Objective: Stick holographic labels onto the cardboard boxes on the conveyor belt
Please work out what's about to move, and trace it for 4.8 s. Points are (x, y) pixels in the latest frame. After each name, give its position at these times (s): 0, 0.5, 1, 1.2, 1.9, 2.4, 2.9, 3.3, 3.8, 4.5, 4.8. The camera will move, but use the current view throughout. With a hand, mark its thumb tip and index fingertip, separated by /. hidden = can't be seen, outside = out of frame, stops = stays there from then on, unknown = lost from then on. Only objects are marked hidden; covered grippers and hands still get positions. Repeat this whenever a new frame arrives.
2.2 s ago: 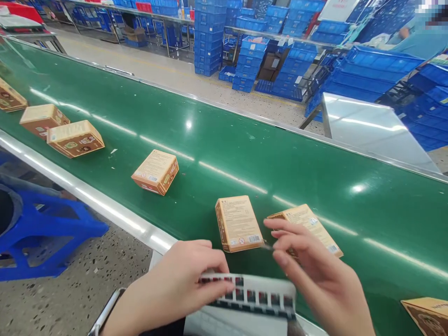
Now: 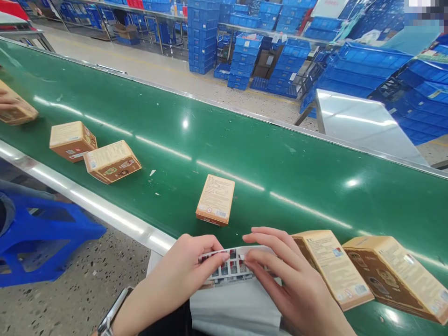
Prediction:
white sheet of holographic labels: (234, 285) (251, 300) (251, 298) (257, 304) (239, 292) (233, 281) (225, 297) (218, 279) (234, 289) (250, 303) (225, 282)
tan and brown cardboard box: (216, 200) (227, 204) (244, 213) (248, 216) (362, 272) stops
tan and brown cardboard box: (112, 161) (112, 161) (112, 161) (112, 161) (112, 161) (112, 161) (112, 161) (202, 198) (217, 205) (242, 217) (249, 219)
left hand: (227, 252)/(221, 273) (229, 282)/(224, 285) (236, 275)/(230, 281) (242, 282)/(237, 285) (235, 274)/(235, 279) (228, 252)/(220, 270) (203, 278)/(206, 287) (200, 248)/(200, 259) (222, 262)/(214, 271) (232, 270)/(228, 280) (216, 265)/(215, 275)
right hand: (255, 263)/(247, 270) (248, 196)/(248, 186) (254, 196)/(253, 202) (258, 200)/(261, 210) (259, 271)/(244, 261) (257, 260)/(243, 264) (214, 191)/(216, 176) (221, 183)/(218, 187) (231, 193)/(231, 202) (272, 207)/(269, 204) (239, 260)/(231, 256)

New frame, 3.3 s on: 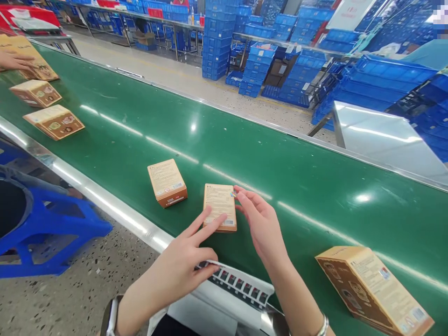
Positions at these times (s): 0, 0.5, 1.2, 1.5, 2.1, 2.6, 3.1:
white sheet of holographic labels: (231, 294) (247, 307) (267, 326) (243, 301) (235, 299) (255, 308) (265, 334)
tan and brown cardboard box: (220, 207) (236, 216) (261, 231) (269, 234) stops
tan and brown cardboard box: (167, 183) (167, 183) (167, 183) (167, 183) (167, 183) (167, 183) (264, 240)
left hand: (212, 258)/(212, 270) (234, 275)/(226, 285) (247, 287)/(243, 297) (232, 280)/(230, 290) (235, 266)/(233, 293) (235, 284)/(234, 296) (250, 303)/(245, 308)
right hand: (239, 192)/(233, 195) (248, 204)/(246, 212) (293, 223)/(289, 219) (258, 278)/(250, 273) (259, 270)/(247, 271) (278, 247)/(276, 257) (271, 218)/(268, 228)

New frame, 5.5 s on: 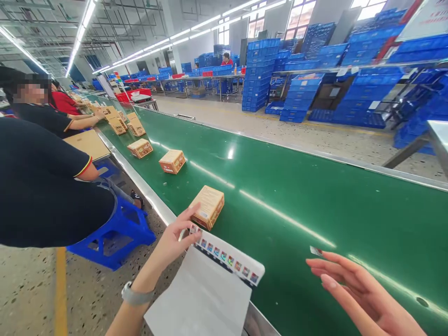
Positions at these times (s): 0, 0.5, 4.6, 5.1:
white sheet of holographic labels: (210, 285) (237, 321) (270, 335) outside
tan and brown cardboard box: (207, 206) (228, 234) hidden hidden
left hand: (203, 230)/(197, 239) (246, 323)/(246, 328) (263, 319)/(267, 330) unknown
right hand: (323, 275)/(315, 256) (255, 223)/(253, 227) (289, 320)/(277, 313) (293, 227)/(295, 208)

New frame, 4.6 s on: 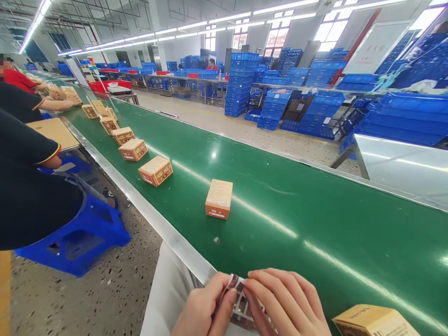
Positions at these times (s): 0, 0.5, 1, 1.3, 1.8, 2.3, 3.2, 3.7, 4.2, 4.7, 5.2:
white sheet of holographic labels: (239, 303) (243, 318) (247, 332) outside hidden hidden (249, 324) (220, 321) (235, 333) outside outside
tan and brown cardboard box: (219, 199) (219, 199) (242, 244) (251, 252) (269, 267) (284, 277) (365, 335) stops
tan and brown cardboard box: (155, 170) (155, 170) (155, 170) (155, 170) (155, 170) (155, 170) (155, 170) (220, 219) (224, 235) (242, 247) (259, 264)
right hand: (255, 288)/(246, 284) (262, 214)/(265, 200) (245, 237)/(248, 201) (276, 239)/(269, 240) (284, 252)/(285, 266) (308, 259)/(318, 262) (269, 316)/(259, 319) (222, 213)/(230, 189) (246, 223)/(244, 227) (255, 236)/(258, 247) (290, 257)/(285, 254)

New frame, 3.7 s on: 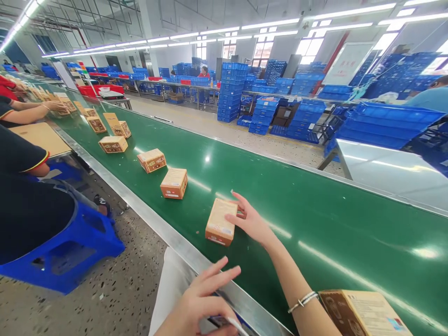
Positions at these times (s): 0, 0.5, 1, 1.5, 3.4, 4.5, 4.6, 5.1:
white sheet of holographic labels: (227, 323) (243, 334) outside outside (247, 331) outside outside outside
tan and brown cardboard box: (222, 221) (231, 235) (247, 246) (263, 261) outside stops
left hand: (233, 327)/(235, 328) (234, 306)/(239, 316) (254, 329)/outside outside (221, 270)/(221, 272) (287, 330)/outside (292, 331)/outside (294, 319)/outside
right hand: (224, 215)/(229, 191) (248, 223)/(245, 228) (257, 236)/(260, 247) (290, 253)/(285, 251) unknown

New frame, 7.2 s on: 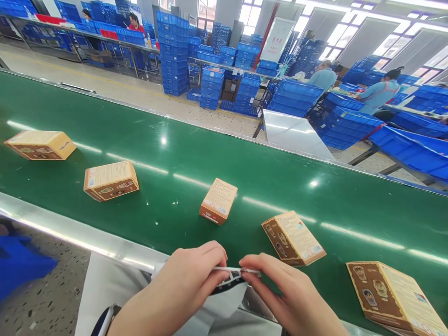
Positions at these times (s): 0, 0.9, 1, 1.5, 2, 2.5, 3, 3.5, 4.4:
white sheet of holographic labels: (230, 285) (223, 285) (227, 289) (234, 286) (245, 294) (261, 298) (232, 293) (197, 288) (199, 301)
tan and brown cardboard box: (218, 201) (218, 201) (218, 201) (250, 232) (263, 235) (273, 240) (346, 261) stops
left hand: (218, 267)/(220, 279) (218, 263)/(217, 280) (219, 273)/(216, 288) (232, 268)/(229, 278) (247, 279)/(242, 288) (261, 284)/(256, 291) unknown
right hand: (247, 274)/(237, 272) (254, 274)/(246, 281) (270, 236)/(270, 238) (265, 217)/(263, 199) (278, 221)/(273, 226) (288, 226)/(294, 228) unknown

